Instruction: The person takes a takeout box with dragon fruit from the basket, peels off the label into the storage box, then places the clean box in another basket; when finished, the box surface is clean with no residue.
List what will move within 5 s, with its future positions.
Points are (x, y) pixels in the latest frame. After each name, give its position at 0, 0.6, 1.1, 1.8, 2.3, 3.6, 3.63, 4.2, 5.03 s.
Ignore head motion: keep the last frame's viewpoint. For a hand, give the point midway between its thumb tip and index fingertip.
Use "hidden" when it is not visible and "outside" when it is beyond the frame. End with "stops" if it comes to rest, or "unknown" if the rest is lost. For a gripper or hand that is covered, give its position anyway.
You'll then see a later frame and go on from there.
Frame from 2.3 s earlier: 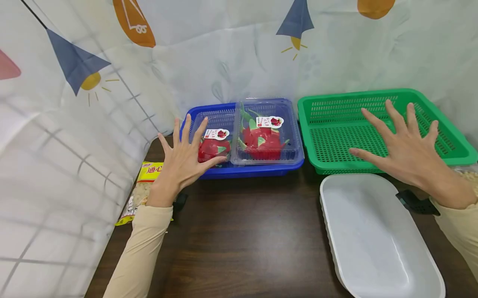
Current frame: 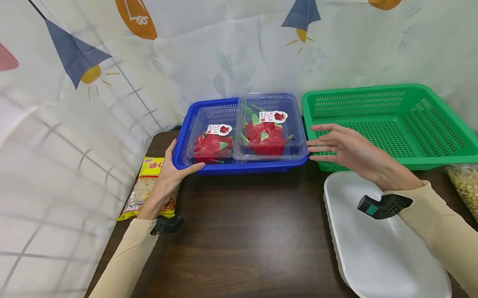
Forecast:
clear plastic box with dragon fruit: (269, 127) (267, 126) (267, 125) (266, 123) (263, 121) (264, 122) (264, 122) (268, 121) (291, 119)
white and red dragon fruit label: (273, 117) (264, 115) (264, 114) (261, 111) (257, 109) (258, 110) (258, 110) (264, 108) (289, 102)
right hand: (308, 132) (307, 119) (297, 136) (293, 131) (288, 124) (277, 113) (277, 113) (286, 109) (326, 109)

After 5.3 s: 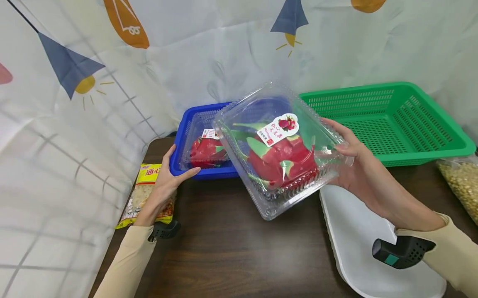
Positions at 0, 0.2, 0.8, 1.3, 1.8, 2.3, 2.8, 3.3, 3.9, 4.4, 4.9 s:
clear plastic box with dragon fruit: (282, 151) (280, 171) (279, 201) (274, 222) (267, 225) (258, 217) (260, 213) (260, 209) (261, 208) stops
white and red dragon fruit label: (279, 129) (277, 148) (276, 184) (271, 205) (265, 205) (254, 200) (261, 199) (261, 196) stops
left hand: (173, 156) (173, 156) (165, 151) (214, 174) (213, 182) (201, 190) (209, 189) (210, 188) (212, 187) stops
right hand: (323, 130) (326, 143) (320, 167) (310, 178) (302, 171) (296, 182) (291, 190) (292, 193) (294, 190) stops

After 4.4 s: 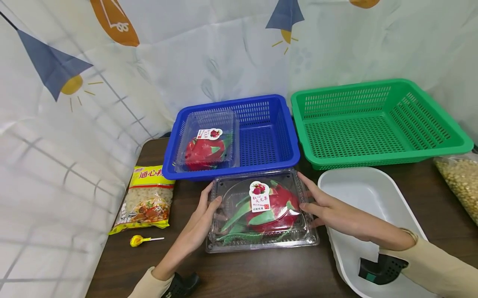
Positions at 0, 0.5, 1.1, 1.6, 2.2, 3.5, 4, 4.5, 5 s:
white and red dragon fruit label: (259, 196) (260, 197) (260, 197) (260, 197) (260, 197) (260, 197) (260, 200) (260, 206) (262, 218)
left hand: (210, 190) (211, 191) (210, 190) (205, 187) (240, 207) stops
right hand: (292, 189) (293, 190) (295, 194) (283, 198) (257, 194) (244, 188) (245, 191) (246, 204) (255, 222)

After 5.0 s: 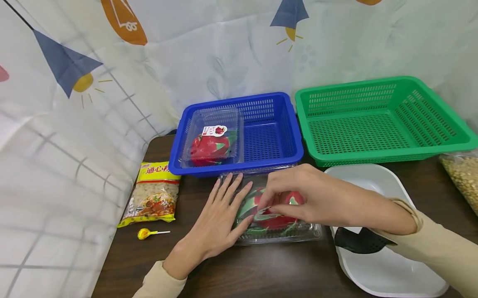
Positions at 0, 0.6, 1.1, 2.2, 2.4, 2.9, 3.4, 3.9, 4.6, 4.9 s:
white and red dragon fruit label: (266, 211) (341, 194) (350, 217) (341, 217) (341, 216) (341, 217) (341, 218) (341, 222) stops
right hand: (259, 215) (344, 190) (344, 213) (332, 213) (330, 211) (329, 205) (336, 227) (343, 216) (300, 193) (295, 189)

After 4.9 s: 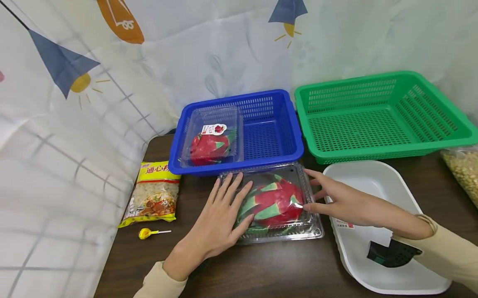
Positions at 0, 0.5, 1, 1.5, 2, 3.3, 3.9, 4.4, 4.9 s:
clear plastic box with dragon fruit: (267, 204) (267, 204) (267, 204) (265, 204) (264, 207) (271, 191) (269, 181) (281, 209) (293, 225)
left hand: (245, 201) (220, 196) (205, 192) (212, 192) (212, 191) (201, 180) (201, 175) (215, 177) (232, 179)
right hand: (295, 187) (295, 192) (296, 192) (290, 190) (292, 191) (326, 166) (326, 129) (305, 146) (293, 171)

